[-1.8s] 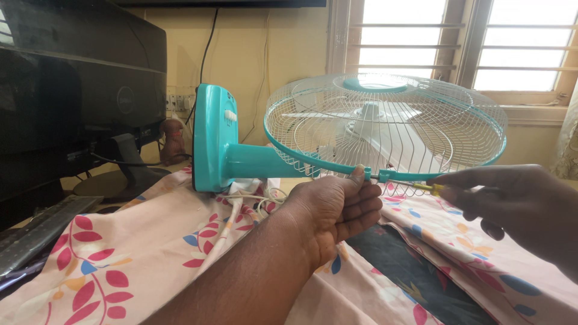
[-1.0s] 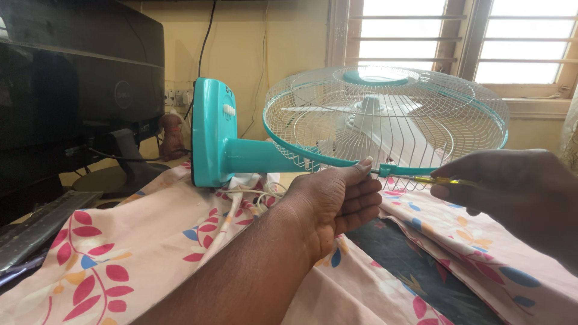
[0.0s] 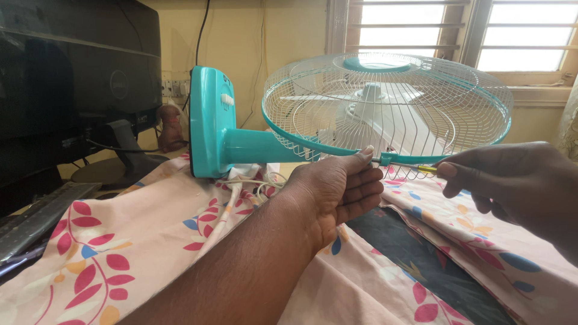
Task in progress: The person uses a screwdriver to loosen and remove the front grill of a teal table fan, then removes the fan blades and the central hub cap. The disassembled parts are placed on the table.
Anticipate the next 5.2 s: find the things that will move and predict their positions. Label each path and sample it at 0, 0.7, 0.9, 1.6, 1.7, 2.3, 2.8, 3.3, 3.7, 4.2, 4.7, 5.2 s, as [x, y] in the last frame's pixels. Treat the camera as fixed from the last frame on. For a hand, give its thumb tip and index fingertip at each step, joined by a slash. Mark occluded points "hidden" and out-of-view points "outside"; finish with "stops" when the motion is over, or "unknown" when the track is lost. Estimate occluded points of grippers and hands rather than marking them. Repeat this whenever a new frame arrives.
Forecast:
yellow-handled screwdriver: [432, 170] [432, 169] [432, 170] [437, 168] [438, 169] [434, 168] [438, 169] [439, 166] [440, 171] [441, 165] [450, 150] [462, 129]
left hand: [368, 151]/[372, 166] [367, 149]/[370, 164] [367, 148]/[371, 163] [367, 149]/[371, 165] [367, 147]/[371, 164] [362, 151]/[368, 166] [361, 149]/[367, 164] [361, 150]/[368, 165] [360, 147]/[366, 164] [359, 148]/[365, 162] [357, 144]/[362, 161] [367, 133]/[372, 143]
right hand: [446, 171]/[452, 183] [446, 169]/[457, 188] [443, 167]/[451, 184] [436, 175]/[442, 177] [429, 182]/[440, 172] [439, 162]/[438, 157] [435, 186]/[442, 178] [448, 176]/[443, 165] [439, 187]/[440, 177] [433, 176]/[435, 157] [471, 140]/[450, 146] [414, 131]/[404, 142]

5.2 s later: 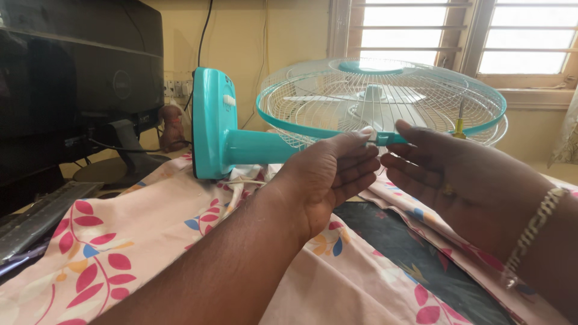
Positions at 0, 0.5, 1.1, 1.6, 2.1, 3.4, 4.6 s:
yellow-handled screwdriver: [459, 129] [464, 131] [470, 123] [448, 121] [446, 124] [441, 125] [507, 136]
teal grill retaining ring: [381, 104] [375, 104] [381, 99] [355, 67] [274, 39] [159, 66] [104, 64]
left hand: [365, 132]/[370, 143] [357, 133]/[364, 142] [354, 132]/[325, 135] [321, 130]/[302, 125] [222, 162]/[200, 146] [118, 138]/[132, 138] [97, 129]/[112, 148]
right hand: [411, 131]/[401, 142] [379, 168]/[370, 152] [416, 131]/[417, 135] [398, 137]/[409, 140] [389, 148]/[408, 147] [392, 155]/[405, 153] [441, 131]/[459, 141]

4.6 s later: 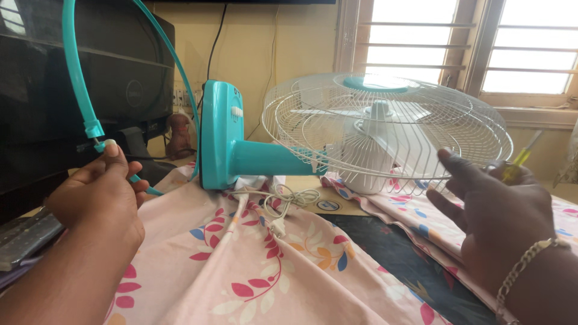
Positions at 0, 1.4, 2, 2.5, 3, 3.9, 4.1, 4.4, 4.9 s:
yellow-handled screwdriver: [518, 162] [500, 177] [478, 143] [481, 141] [486, 88] [264, 113] [343, 174] [436, 200] [425, 220]
teal grill retaining ring: [132, 86] [107, 89] stops
white wire front grill with teal center: [385, 101] [348, 132] [371, 91] [344, 112] [318, 61] [193, 87] [171, 93] [144, 97] [134, 99]
left hand: [116, 141]/[128, 160] [327, 230]/[328, 146] [265, 98]/[311, 56] [314, 205]/[296, 113] [262, 158]/[260, 82] [161, 120]/[139, 101] [132, 121]/[116, 102] [129, 161]/[69, 123] [132, 154]/[40, 123]
right hand: [451, 154]/[469, 165] [486, 144]/[462, 131] [482, 112]/[453, 123] [453, 118]/[452, 102] [441, 86]/[454, 43] [241, 144]/[241, 139] [312, 187]/[302, 178] [401, 199]/[395, 201] [400, 217]/[387, 216]

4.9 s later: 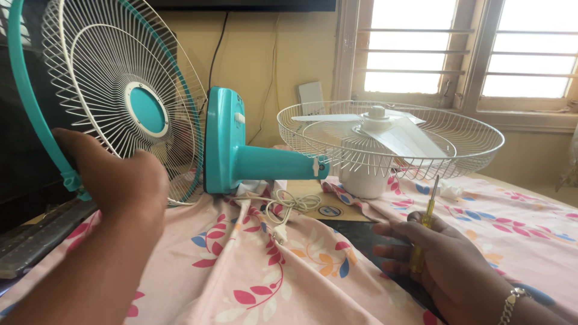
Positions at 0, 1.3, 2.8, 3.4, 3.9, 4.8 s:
yellow-handled screwdriver: [425, 224] [465, 231] [467, 186] [452, 204] [447, 144] [456, 148]
white three-blade fan rotor: [377, 123] [377, 123] [390, 144] [389, 147] [392, 139] [421, 144]
white hub cap: [377, 112] [377, 112] [377, 112] [377, 112] [377, 112] [403, 136]
left hand: [135, 161]/[46, 133] [345, 171]/[323, 178] [331, 233]/[319, 234] [329, 232]/[316, 228] [327, 227]/[314, 208] [411, 131]/[380, 120]
right hand: [401, 221]/[388, 220] [452, 213]/[440, 217] [441, 211]/[442, 194] [445, 227]/[441, 204] [413, 163]/[425, 158] [428, 174]/[443, 157]

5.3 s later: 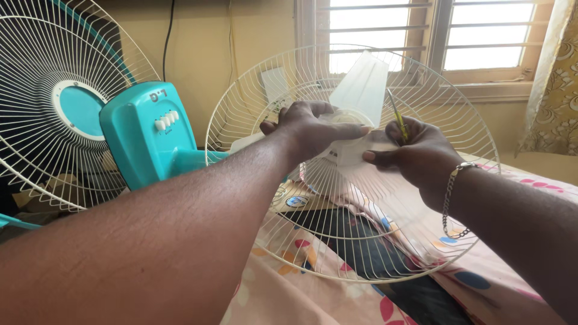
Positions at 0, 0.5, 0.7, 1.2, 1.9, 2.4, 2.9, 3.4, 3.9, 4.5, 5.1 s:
yellow-handled screwdriver: [401, 126] [396, 110] [401, 115] [396, 122] [361, 95] [356, 89] [341, 95] [334, 87] [339, 82] [352, 88] [355, 90]
teal table fan body with rear grill: [212, 161] [212, 165] [235, 171] [229, 172] [219, 175] [215, 173] [203, 177] [224, 173] stops
white three-blade fan rotor: [350, 140] [342, 136] [348, 137] [337, 136] [331, 135] stops
white hub cap: [349, 124] [340, 126] [344, 128] [344, 128] [338, 130] [334, 129] [335, 135] [334, 132] stops
left hand: [361, 130]/[325, 113] [354, 149]/[316, 105] [362, 166]/[337, 141] [343, 222]/[337, 198] [334, 241]/[336, 204] [331, 229]/[334, 208] [256, 179]/[244, 159] [233, 194]/[229, 161] [212, 184]/[192, 166] [206, 181]/[204, 173] [208, 181]/[204, 172]
right hand: [366, 155]/[386, 139] [375, 146]/[378, 128] [369, 150]/[381, 124] [360, 150]/[375, 140] [329, 133]/[349, 120] [328, 134]/[347, 113] [337, 133]/[335, 120] [331, 129]/[333, 117] [336, 126]/[339, 114] [328, 131]/[349, 116] [332, 128]/[356, 118]

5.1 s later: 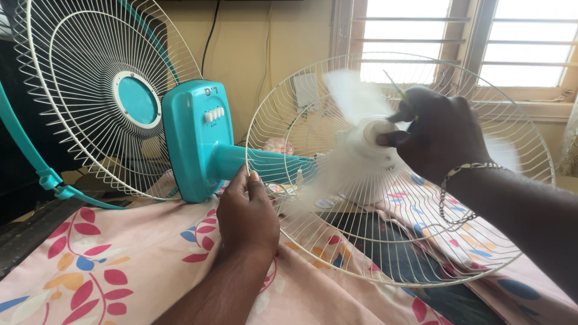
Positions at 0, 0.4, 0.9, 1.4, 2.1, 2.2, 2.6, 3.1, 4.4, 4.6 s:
yellow-handled screwdriver: [403, 95] [398, 97] [387, 100] [383, 100] [386, 96] [386, 94] [446, 101] [440, 142] [437, 124] [438, 128]
white three-blade fan rotor: [373, 138] [375, 139] [372, 137] [372, 136] [374, 136] [373, 134] [378, 139] [377, 139] [381, 129] [382, 133]
left hand: [253, 172]/[247, 164] [253, 173]/[250, 165] [253, 171]/[249, 163] [252, 172]/[245, 164] [266, 174]/[258, 176] [264, 175]/[261, 178] [261, 175]/[254, 177] [260, 176]/[263, 181] [252, 183]/[244, 171] [251, 184]/[243, 173]
right hand: [375, 131]/[401, 122] [373, 137]/[394, 112] [375, 134]/[380, 122] [370, 132]/[387, 122] [370, 137]/[390, 126] [371, 138]/[389, 126] [392, 134]/[419, 126] [394, 158]/[405, 164] [397, 140]/[390, 137] [392, 150]/[398, 136]

